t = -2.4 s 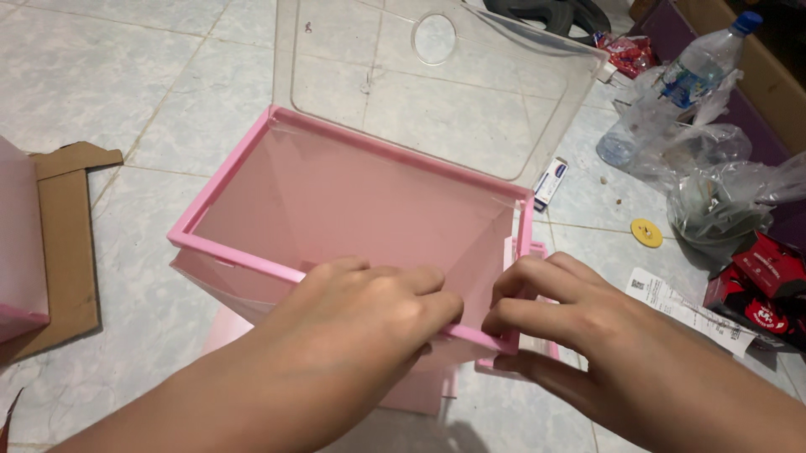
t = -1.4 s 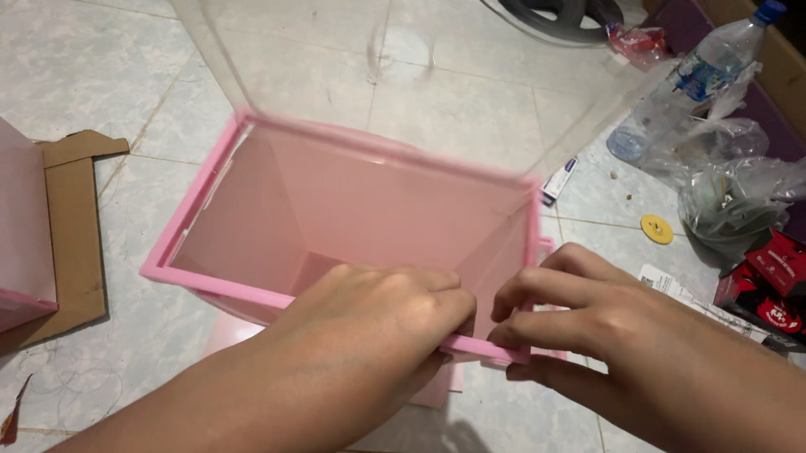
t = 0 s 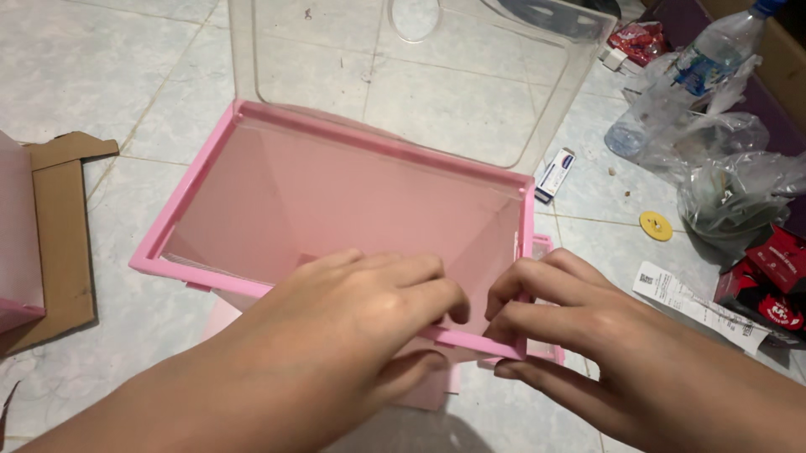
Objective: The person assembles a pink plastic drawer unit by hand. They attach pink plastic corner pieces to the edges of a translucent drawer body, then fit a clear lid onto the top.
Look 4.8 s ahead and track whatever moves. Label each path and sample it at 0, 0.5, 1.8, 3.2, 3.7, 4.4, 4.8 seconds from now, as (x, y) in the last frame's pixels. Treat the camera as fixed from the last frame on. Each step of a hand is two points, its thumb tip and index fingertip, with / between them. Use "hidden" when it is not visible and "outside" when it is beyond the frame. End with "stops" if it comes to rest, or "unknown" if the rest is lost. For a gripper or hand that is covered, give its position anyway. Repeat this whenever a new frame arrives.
pink plastic box with pink rim and clear hinged lid: (353, 214) (354, 209) (345, 196) (349, 206) (348, 210) (391, 221) (399, 235)
left hand: (435, 365)/(450, 321) (459, 374)/(459, 333) (460, 340)/(469, 320) (468, 349)/(481, 330) (424, 336)/(408, 320) (318, 323)/(312, 301) (340, 345)/(343, 331)
right hand: (511, 383)/(494, 352) (521, 367)/(493, 316) (493, 349)/(483, 316) (494, 355)/(519, 307) (474, 332)/(493, 323) (466, 349)/(470, 307) (460, 348)/(443, 290)

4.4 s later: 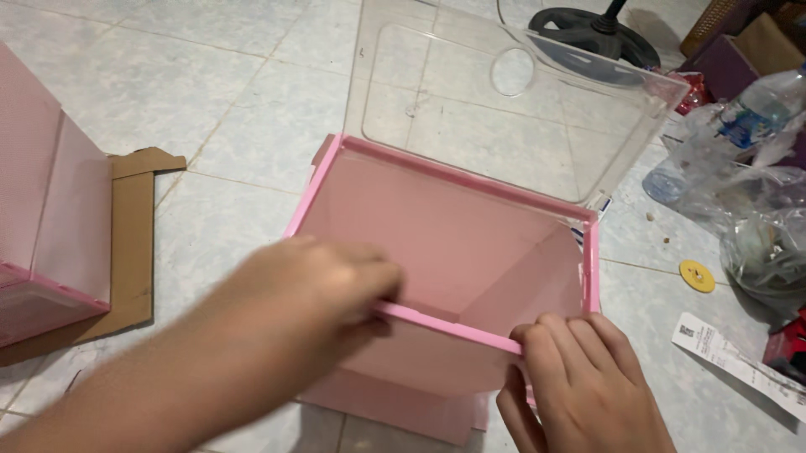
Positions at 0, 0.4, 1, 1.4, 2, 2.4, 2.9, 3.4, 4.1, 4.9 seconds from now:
pink plastic box with pink rim and clear hinged lid: (447, 245) (455, 259) (486, 253) (497, 264) (512, 260) (506, 259) (492, 248) (506, 251) (504, 253) (469, 251)
left hand: (382, 332)/(377, 311) (401, 354)/(405, 342) (396, 352)/(382, 331) (399, 364)/(416, 334) (370, 371)/(396, 315) (388, 373)/(385, 355) (375, 366)/(384, 350) (374, 379)/(393, 329) (394, 373)/(389, 355) (421, 368)/(458, 311)
right hand: (507, 374)/(515, 333) (502, 372)/(490, 314) (488, 348)/(495, 321) (487, 366)/(499, 333) (442, 376)/(441, 346) (438, 376)/(440, 355) (429, 368)/(424, 354) (426, 370)/(425, 334) (576, 339)/(595, 304) (542, 341)/(563, 324)

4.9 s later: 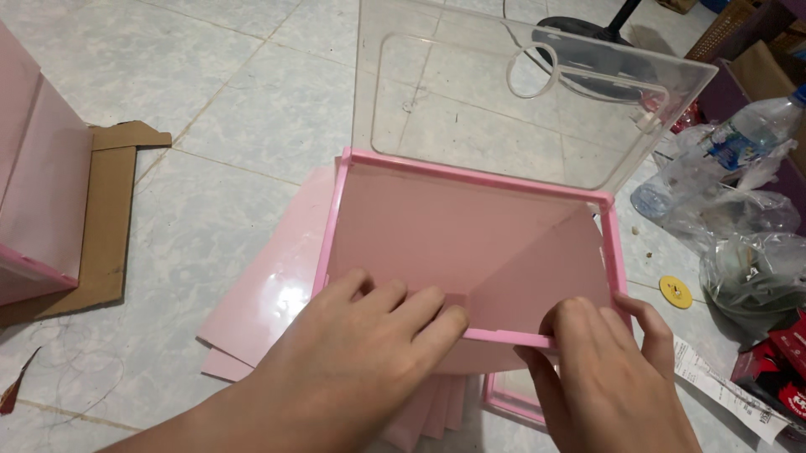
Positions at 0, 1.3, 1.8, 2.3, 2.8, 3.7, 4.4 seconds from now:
pink plastic box with pink rim and clear hinged lid: (466, 252) (457, 248) (458, 241) (472, 229) (468, 236) (445, 230) (440, 225)
left hand: (410, 368)/(452, 313) (428, 422)/(437, 365) (440, 421)/(422, 334) (402, 357)/(437, 343) (439, 417)/(461, 350) (479, 405)/(470, 369) (486, 409)/(482, 376)
right hand: (530, 347)/(552, 332) (470, 428)/(497, 373) (499, 397)/(517, 354) (454, 376)/(470, 335) (539, 390)/(548, 349) (527, 401)/(537, 355) (525, 396)/(538, 343)

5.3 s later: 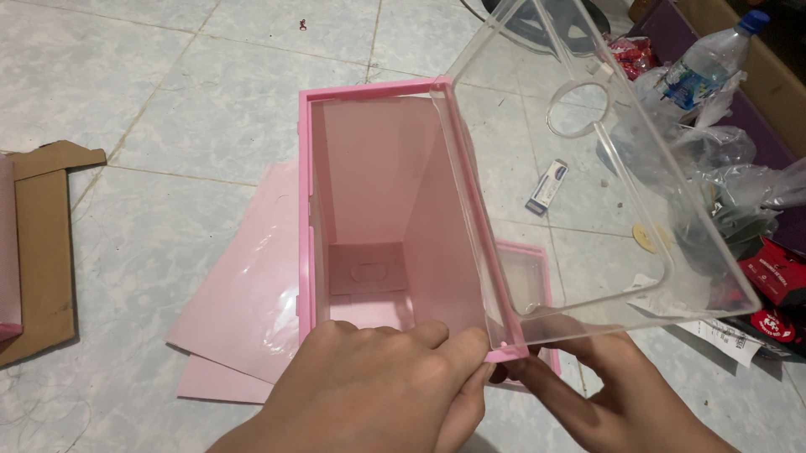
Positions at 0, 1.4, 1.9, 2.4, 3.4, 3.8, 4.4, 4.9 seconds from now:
pink plastic box with pink rim and clear hinged lid: (393, 214) (361, 211) (361, 205) (362, 201) (414, 212) (439, 269) (431, 284) (429, 281)
left hand: (465, 391)/(444, 373) (493, 360)/(493, 324) (478, 349)/(464, 317) (457, 329)/(436, 294) (276, 129)/(226, 91) (295, 154)/(287, 127) (312, 190)/(320, 198) (304, 191)/(305, 195)
right hand: (517, 374)/(500, 346) (518, 347)/(502, 312) (507, 321)/(499, 304) (482, 299)/(491, 298) (560, 261)/(551, 269) (576, 228)/(566, 241) (549, 226)/(536, 233) (416, 365)/(414, 338)

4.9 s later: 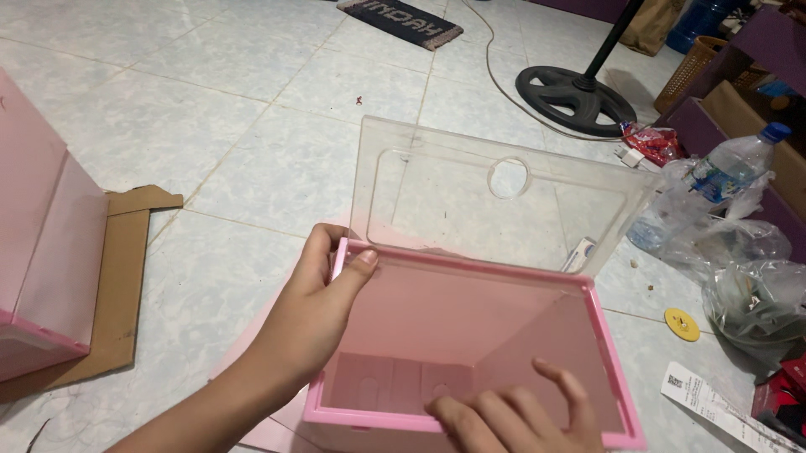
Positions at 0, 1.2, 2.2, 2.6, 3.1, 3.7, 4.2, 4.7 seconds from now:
pink plastic box with pink rim and clear hinged lid: (466, 340) (515, 314) (506, 312) (494, 311) (491, 309) (477, 299) (473, 339) (471, 345)
left hand: (367, 255)/(364, 256) (378, 379)/(403, 356) (374, 371)/(383, 369) (388, 375)/(377, 353) (426, 345)/(413, 279) (395, 300)/(408, 281) (399, 261)/(405, 267) (404, 287)/(427, 275)
right hand: (449, 420)/(448, 393) (471, 397)/(447, 369) (479, 416)/(439, 363) (444, 411)/(421, 368) (456, 390)/(444, 357) (528, 244)/(583, 177) (551, 287)/(549, 271) (534, 301)/(519, 280)

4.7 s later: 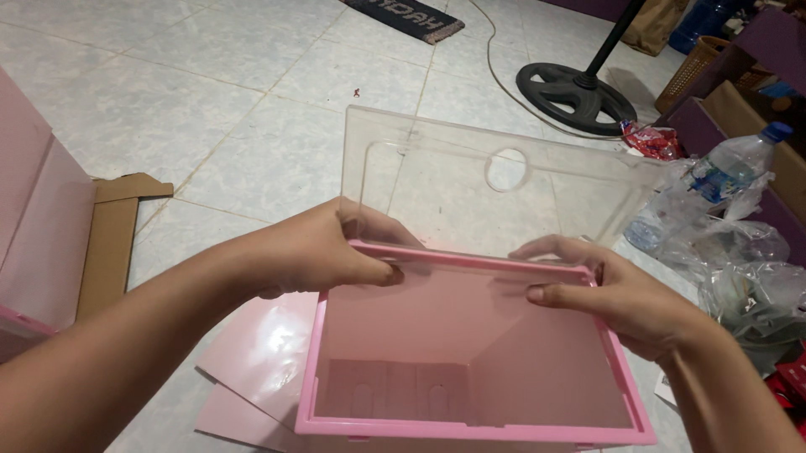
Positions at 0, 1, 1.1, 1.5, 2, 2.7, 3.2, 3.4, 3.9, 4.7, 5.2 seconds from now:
pink plastic box with pink rim and clear hinged lid: (466, 340) (464, 354) (466, 356) (468, 357) (466, 348) (460, 348) (468, 338) (470, 344) (468, 347) (464, 335) (456, 345)
left hand: (398, 280)/(423, 268) (411, 296)/(416, 282) (408, 300)/(425, 290) (410, 297)/(420, 291) (414, 269)/(402, 272) (406, 270)/(394, 272) (405, 260)/(409, 243) (410, 259)/(411, 255) (405, 272)/(390, 269) (411, 267)/(393, 213) (420, 274)/(401, 268)
right hand: (531, 297)/(516, 276) (532, 310)/(532, 290) (537, 312)/(524, 290) (539, 304)/(515, 273) (528, 295)/(539, 298) (530, 299)/(530, 304) (531, 288)/(536, 292) (525, 291)/(537, 299) (524, 297)/(526, 302) (537, 278)/(531, 290) (522, 293)/(520, 284)

